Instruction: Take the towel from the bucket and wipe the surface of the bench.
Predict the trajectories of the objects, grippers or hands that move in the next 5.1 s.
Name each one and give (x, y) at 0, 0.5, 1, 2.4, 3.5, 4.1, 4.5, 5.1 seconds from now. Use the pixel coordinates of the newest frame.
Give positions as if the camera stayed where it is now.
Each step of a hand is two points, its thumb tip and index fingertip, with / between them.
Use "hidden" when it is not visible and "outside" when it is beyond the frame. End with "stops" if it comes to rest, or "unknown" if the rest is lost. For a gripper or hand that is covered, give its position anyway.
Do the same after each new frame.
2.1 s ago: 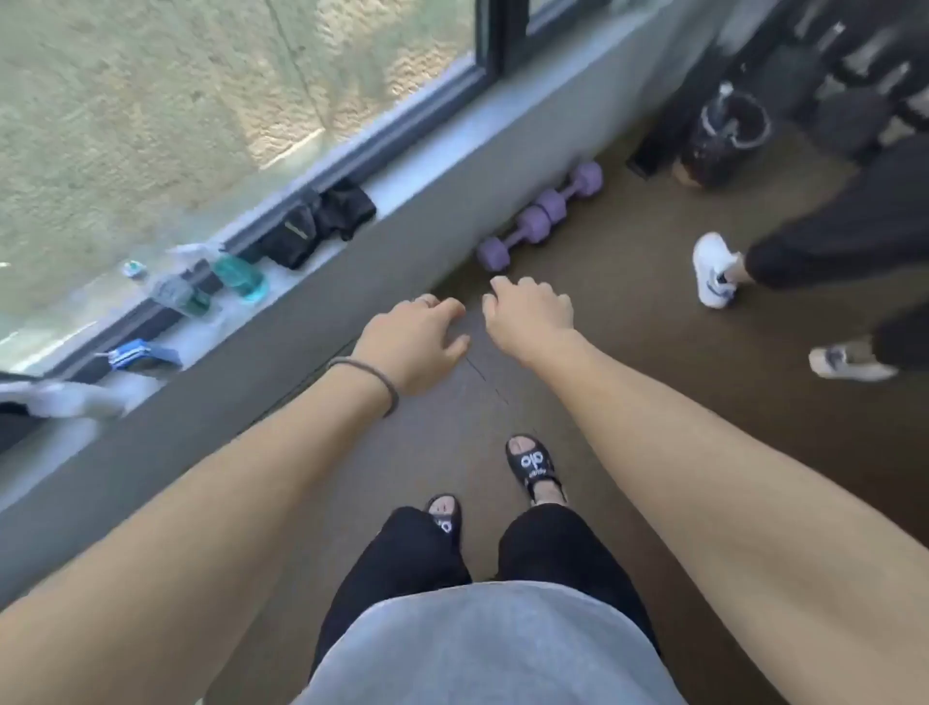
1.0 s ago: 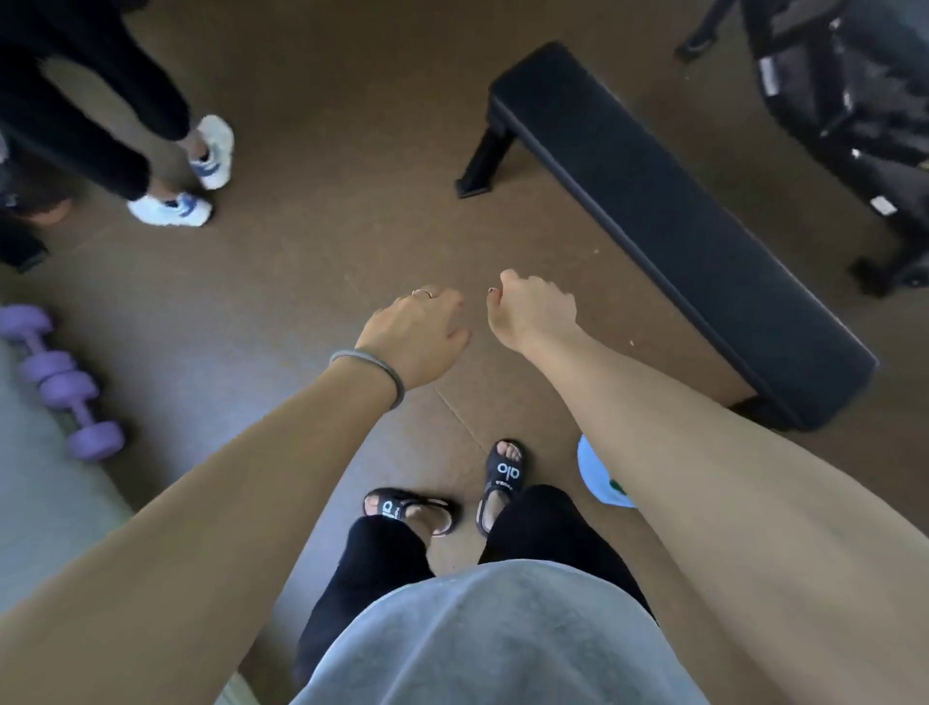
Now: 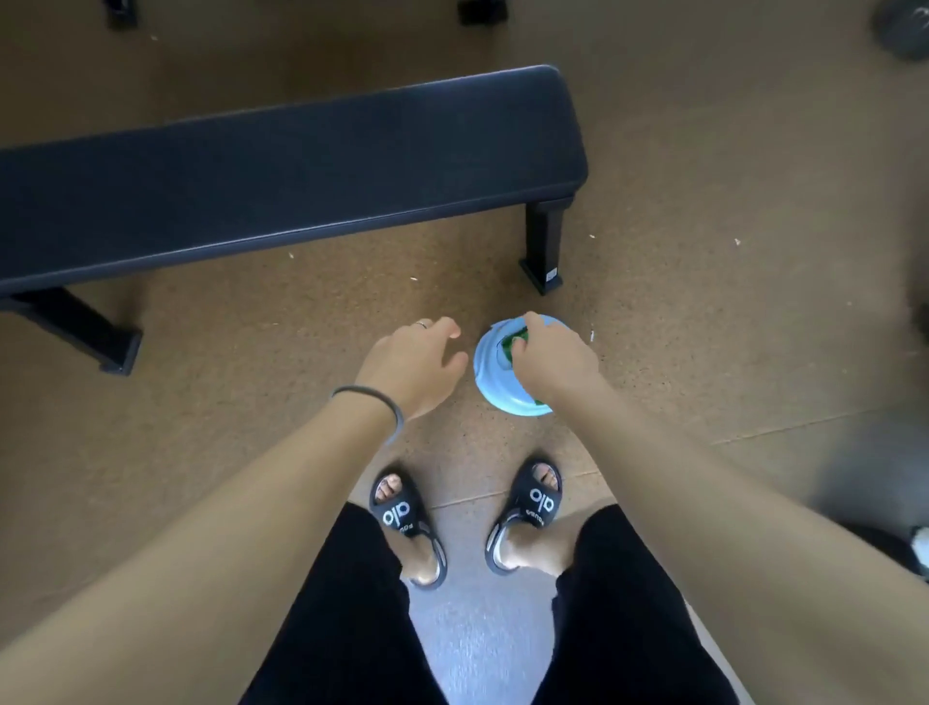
green towel: (515, 347) (515, 347) (539, 348) (507, 144) (502, 140) (485, 148) (486, 94) (500, 128)
left hand: (465, 345)/(459, 325) (493, 332)/(489, 315) (501, 296)/(499, 274) (437, 184)/(432, 164) stops
right hand: (532, 339)/(534, 327) (531, 351)/(544, 335) (531, 326)/(536, 317) (472, 155)/(478, 129) (467, 146)/(467, 122) (453, 161)/(449, 137) (458, 94)/(453, 76) (466, 133)/(471, 110)

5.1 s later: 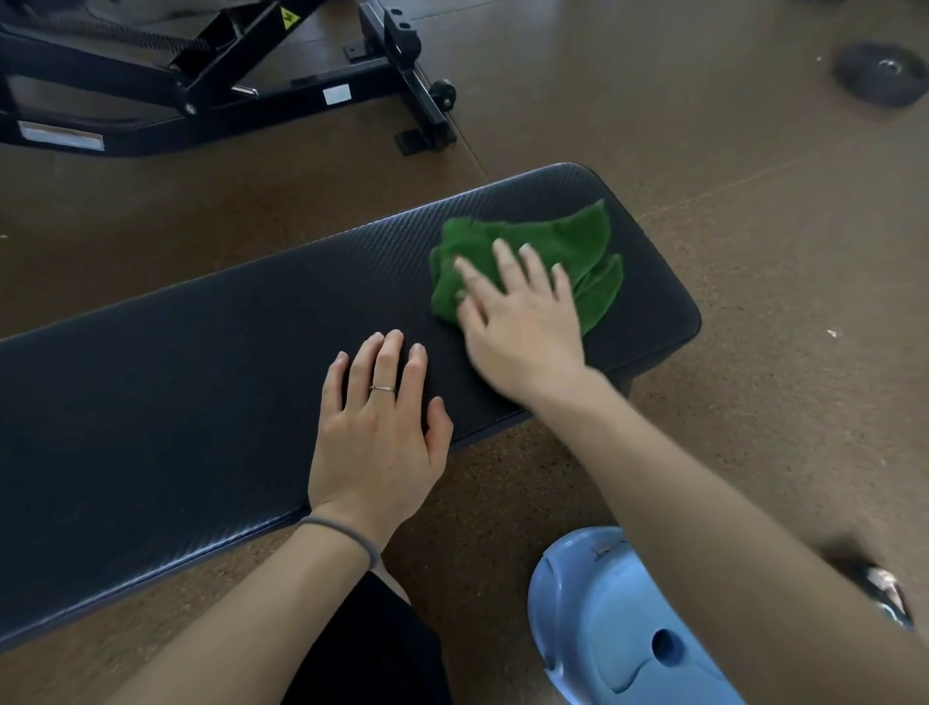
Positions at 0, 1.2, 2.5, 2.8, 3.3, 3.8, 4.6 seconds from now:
green towel: (525, 269) (619, 299) (504, 215) (539, 183) (631, 271) (512, 299) (380, 413)
left hand: (426, 395)/(404, 350) (428, 395)/(406, 351) (424, 395)/(400, 350) (428, 397)/(403, 354) (427, 395)/(405, 351) (424, 395)/(406, 352) (234, 446)/(224, 406)
right hand: (465, 292)/(464, 250) (586, 310)/(588, 275) (463, 214)/(462, 184) (547, 177)/(554, 158) (581, 260)/(598, 226) (479, 307)/(478, 266) (334, 438)/(341, 377)

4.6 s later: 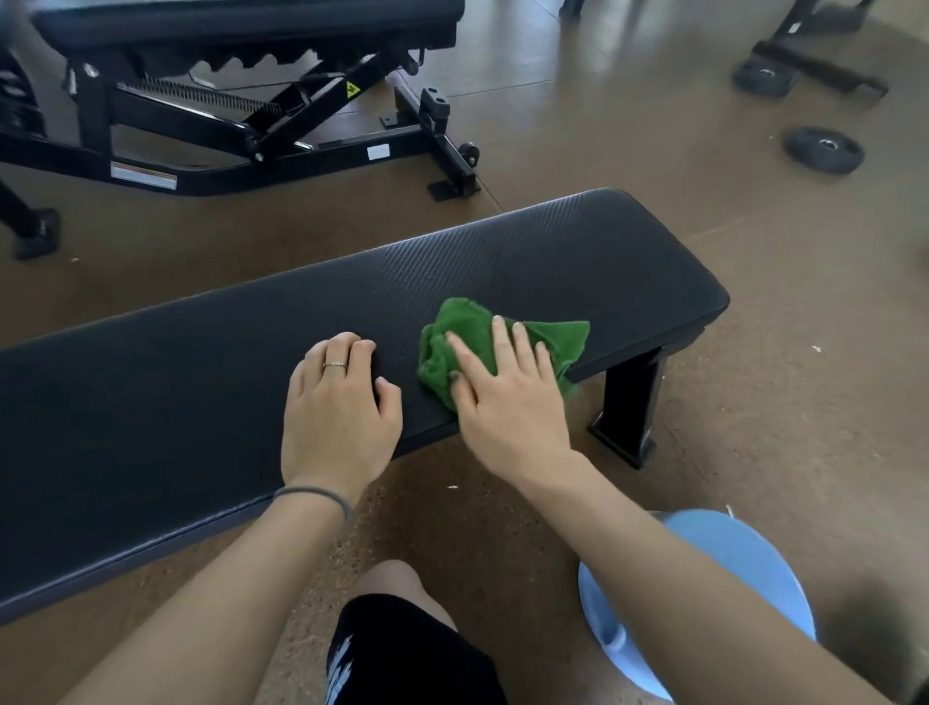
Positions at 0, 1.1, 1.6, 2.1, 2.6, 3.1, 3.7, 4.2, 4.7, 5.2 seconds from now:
green towel: (493, 355) (467, 356) (438, 377) (405, 341) (397, 311) (346, 279) (463, 232) (402, 295) (411, 342) (414, 366)
left hand: (377, 379)/(362, 352) (364, 379)/(364, 356) (307, 390)/(289, 362) stops
right hand: (460, 372)/(458, 330) (438, 378)/(423, 340) (406, 404)/(402, 359) (372, 364)/(370, 323) (361, 326)/(358, 292) (314, 293)/(308, 269) (441, 233)/(441, 216) (386, 307)/(376, 275) (388, 350)/(376, 316) (398, 386)/(383, 350)

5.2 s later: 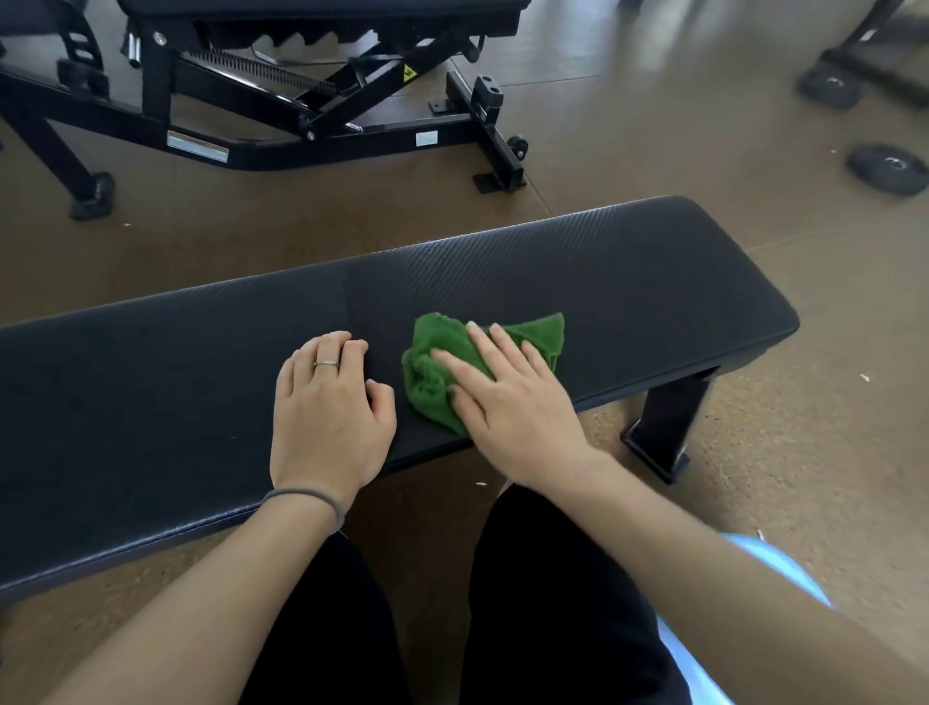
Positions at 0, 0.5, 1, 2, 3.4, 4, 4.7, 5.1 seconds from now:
green towel: (476, 366) (488, 331) (586, 217) (694, 240) (419, 306) (367, 356) (285, 425) (336, 411)
left hand: (365, 383)/(351, 353) (410, 334)/(403, 315) (426, 328)/(408, 311) (428, 329)/(408, 312) (273, 398)/(263, 367) (179, 417)/(179, 408) (156, 432)/(166, 421) (155, 431)/(167, 419)
right hand: (461, 385)/(445, 347) (465, 339)/(453, 306) (564, 214)/(565, 202) (661, 239)/(675, 224) (389, 319)/(382, 286) (330, 380)/(325, 338) (259, 468)/(247, 417) (311, 442)/(287, 399)

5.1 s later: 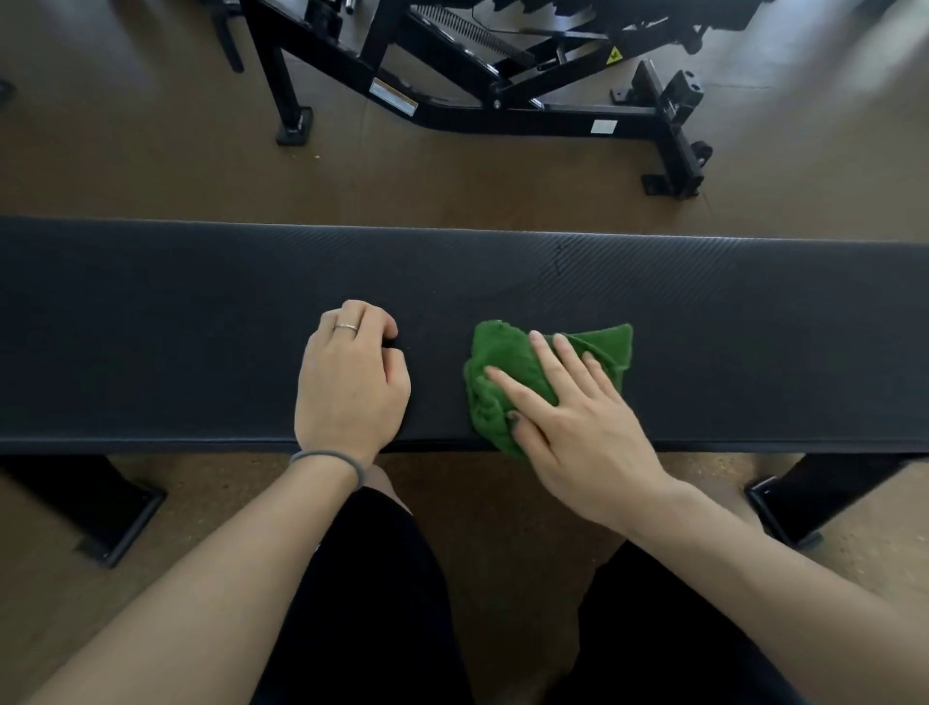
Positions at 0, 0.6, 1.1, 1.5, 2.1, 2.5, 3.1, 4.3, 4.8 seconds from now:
green towel: (540, 379) (461, 321) (601, 242) (459, 273) (497, 289) (501, 277) (494, 342) (386, 383) (365, 319)
left hand: (380, 350)/(389, 341) (378, 349)/(386, 337) (379, 349)/(386, 336) (377, 353)/(386, 338) (382, 349)/(388, 338) (379, 351)/(385, 338) (377, 352)/(385, 338) (269, 358)/(277, 339) (266, 355)/(276, 337)
right hand: (515, 401)/(492, 354) (437, 330)/(415, 296) (576, 243)/(578, 223) (451, 284)/(439, 251) (482, 309)/(466, 276) (480, 297)/(470, 261) (476, 364)/(459, 322) (368, 416)/(347, 366) (345, 354)/(329, 312)

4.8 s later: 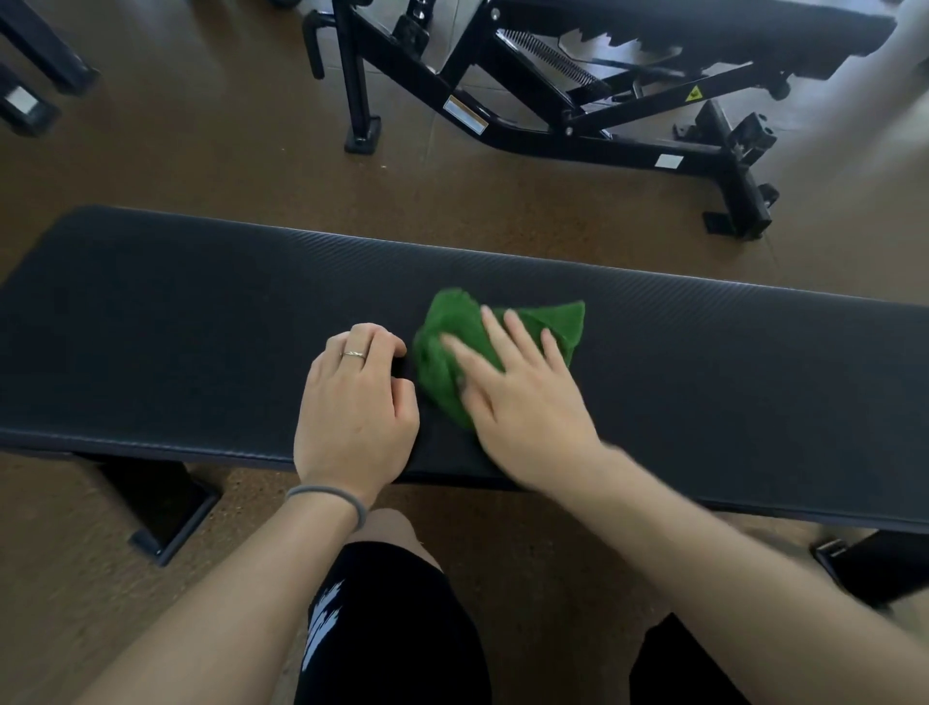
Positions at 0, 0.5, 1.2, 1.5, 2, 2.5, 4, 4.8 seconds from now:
green towel: (489, 349) (442, 270) (446, 308) (516, 370) (521, 408) (561, 377) (467, 394) (313, 393)
left hand: (390, 377)/(397, 358) (384, 377)/(394, 357) (380, 379)/(389, 366) (378, 377)/(389, 363) (422, 374)/(432, 369) (429, 384)/(440, 377) (231, 357)/(239, 350) (215, 355)/(233, 345)
right hand: (468, 384)/(450, 337) (429, 273)/(419, 245) (432, 347)/(416, 305) (508, 391)/(481, 351) (507, 434)/(485, 387) (544, 410)/(523, 362) (419, 421)/(417, 366) (265, 422)/(284, 367)

